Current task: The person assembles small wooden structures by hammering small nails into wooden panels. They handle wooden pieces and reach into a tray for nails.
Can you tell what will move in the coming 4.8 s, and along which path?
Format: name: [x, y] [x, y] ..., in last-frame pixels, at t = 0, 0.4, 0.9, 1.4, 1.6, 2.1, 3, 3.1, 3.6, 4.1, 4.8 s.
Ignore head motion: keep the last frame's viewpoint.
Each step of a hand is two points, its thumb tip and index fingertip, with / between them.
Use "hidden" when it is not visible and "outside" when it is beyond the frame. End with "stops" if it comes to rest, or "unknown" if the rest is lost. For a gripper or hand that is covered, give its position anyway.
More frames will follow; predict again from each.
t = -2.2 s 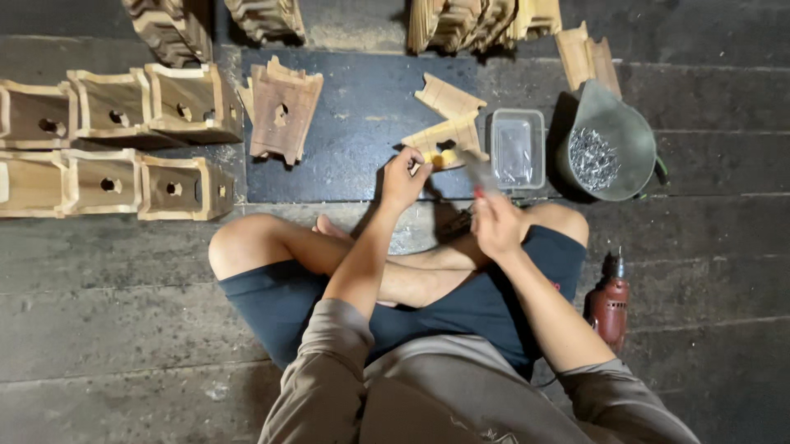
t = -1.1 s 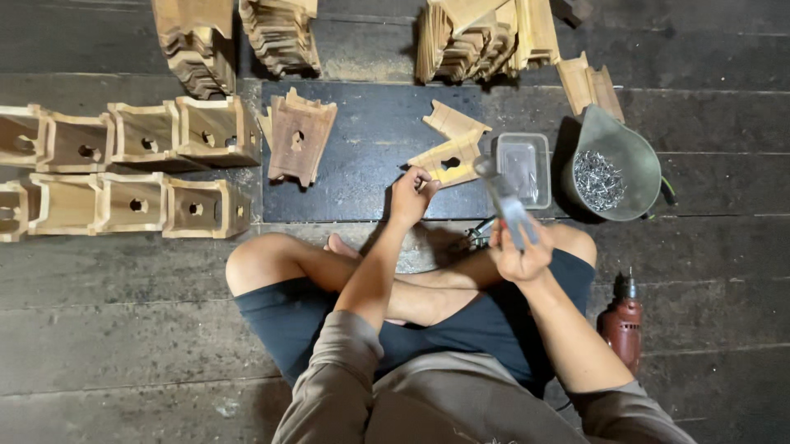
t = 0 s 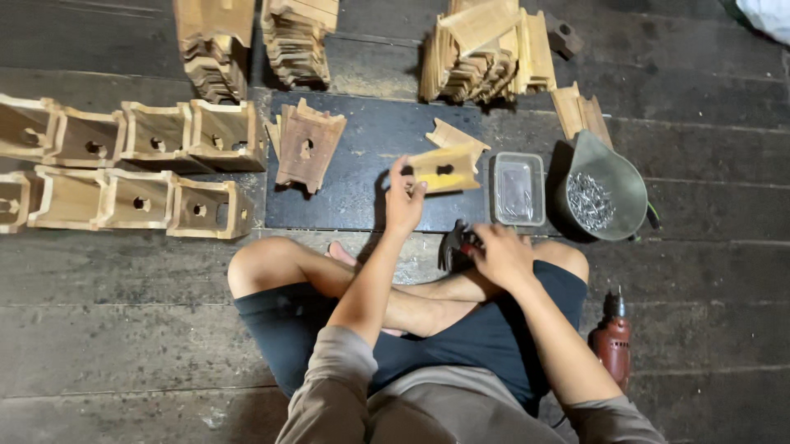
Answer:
yellowish wooden assembly with keyhole cutout: [443, 170] [464, 206] [416, 163] [370, 142] [356, 141] [457, 170] [441, 170] stops
plain notched wooden panel: [456, 137] [456, 137] [452, 139] [431, 156] [424, 182] [457, 197] [437, 190] stops
left hand: [424, 186]/[405, 159] [446, 191]/[429, 153] [444, 185]/[404, 167] [401, 170]/[350, 137] [388, 166]/[333, 139] [444, 199]/[445, 148] [418, 194]/[403, 179] [416, 193]/[403, 179] [408, 193]/[395, 185] [406, 195]/[395, 188] [405, 195]/[394, 192]
right hand: [471, 253]/[474, 231] [473, 212]/[481, 209] [459, 172]/[471, 137] [428, 152]/[435, 130] [439, 192]/[449, 177] [450, 203]/[455, 191] [469, 193]/[473, 192] stops

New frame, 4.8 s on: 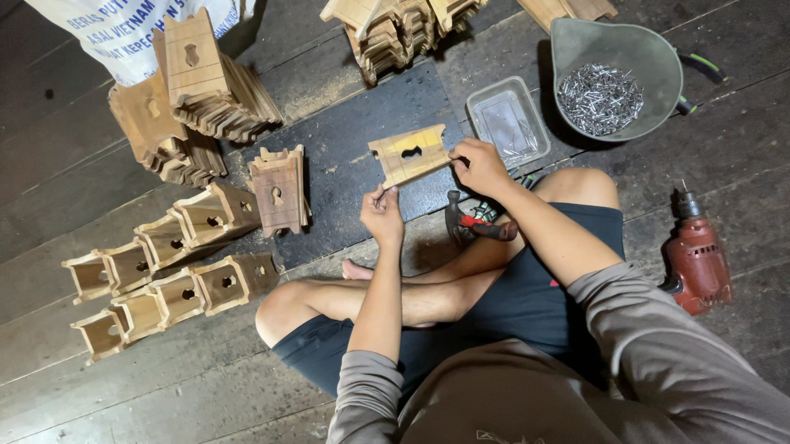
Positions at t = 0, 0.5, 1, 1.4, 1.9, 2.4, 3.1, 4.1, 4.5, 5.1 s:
left hand: [393, 189]/[383, 189] [392, 188]/[383, 190] [391, 188]/[384, 192] [393, 187]/[385, 188] [405, 187]/[387, 168] [424, 173]/[419, 170] [431, 173]/[420, 171] stops
right hand: [456, 161]/[452, 159] [457, 162]/[454, 164] [456, 161]/[454, 164] [456, 162]/[455, 163] [457, 162]/[457, 165] [456, 164]/[456, 163] [452, 166]/[456, 162] [483, 138]/[478, 133] [463, 142]/[454, 140] [454, 161]/[445, 151]

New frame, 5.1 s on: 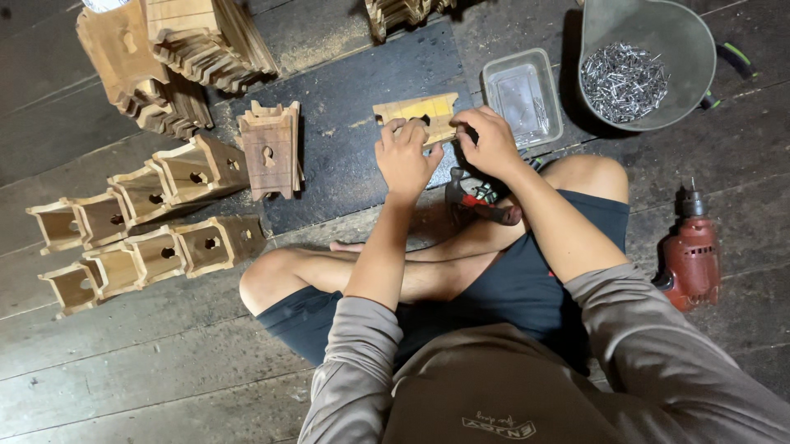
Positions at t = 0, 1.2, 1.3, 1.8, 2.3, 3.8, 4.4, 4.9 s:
claw hammer with red and black handle: [473, 203] [473, 203] [473, 203] [473, 203] [473, 203] [487, 129] [476, 132] [480, 92]
right hand: [460, 134]/[452, 122] [448, 137]/[445, 137] [447, 137]/[445, 137] [464, 132]/[456, 123] [461, 140]/[462, 118] [496, 146]/[489, 130] [487, 148]/[478, 133] [461, 127]/[484, 78]

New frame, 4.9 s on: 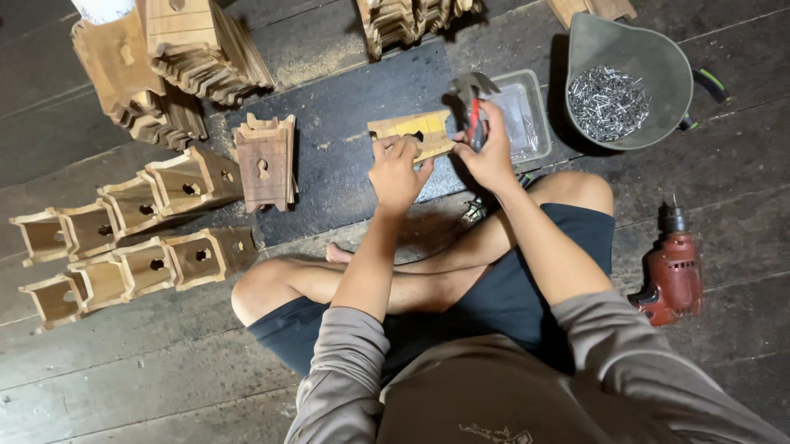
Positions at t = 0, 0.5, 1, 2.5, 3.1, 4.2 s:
claw hammer with red and black handle: [474, 111] [453, 129] [453, 131] [472, 161] [494, 143] [474, 165]
right hand: [455, 144]/[478, 97] [450, 147]/[451, 118] [446, 149]/[451, 118] [469, 184]/[470, 155] [484, 171]/[498, 142] [469, 188]/[477, 163]

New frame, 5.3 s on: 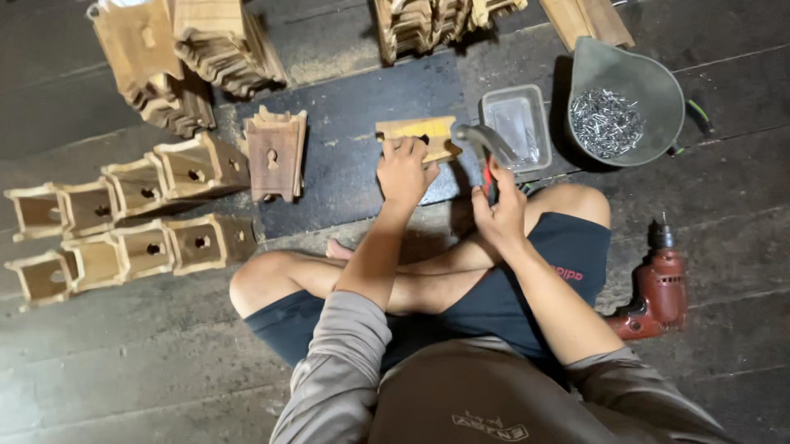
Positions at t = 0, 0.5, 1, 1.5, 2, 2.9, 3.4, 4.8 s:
claw hammer with red and black handle: [488, 165] [490, 182] [440, 214] stops
left hand: [434, 167]/[423, 155] [430, 165]/[425, 153] [401, 176]/[389, 164] [415, 173]/[403, 166] [415, 175]/[403, 166] [414, 177]/[402, 168] [422, 177]/[410, 171] [423, 177]/[409, 174]
right hand: [476, 191]/[486, 164] [483, 205]/[490, 171] [466, 188]/[471, 186] [496, 154]/[495, 150] [494, 158]/[493, 148] [505, 142]/[508, 139] [443, 169]/[428, 168] [433, 161]/[423, 155]

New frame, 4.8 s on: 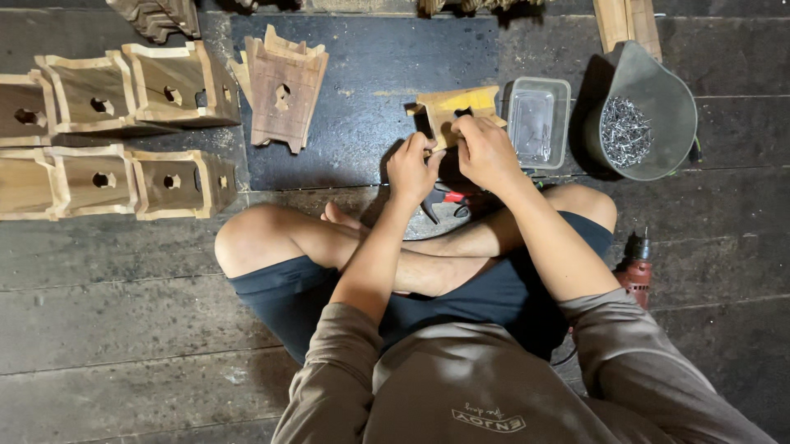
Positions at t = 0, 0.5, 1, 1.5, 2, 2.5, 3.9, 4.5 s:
claw hammer with red and black handle: [449, 197] [449, 197] [449, 197] [449, 197] [449, 197] [456, 201] [534, 155] [490, 162]
left hand: [443, 154]/[431, 148] [442, 155]/[431, 148] [442, 155]/[432, 147] [438, 155]/[431, 148] [440, 154]/[430, 147] [450, 145]/[447, 134] [439, 154]/[421, 147] [440, 154]/[425, 149]
right hand: [463, 139]/[455, 131] [462, 140]/[456, 132] [462, 142]/[455, 135] [457, 143]/[452, 139] [465, 169]/[468, 162] [471, 212]/[465, 201] [518, 188]/[544, 147] [484, 181]/[493, 154]

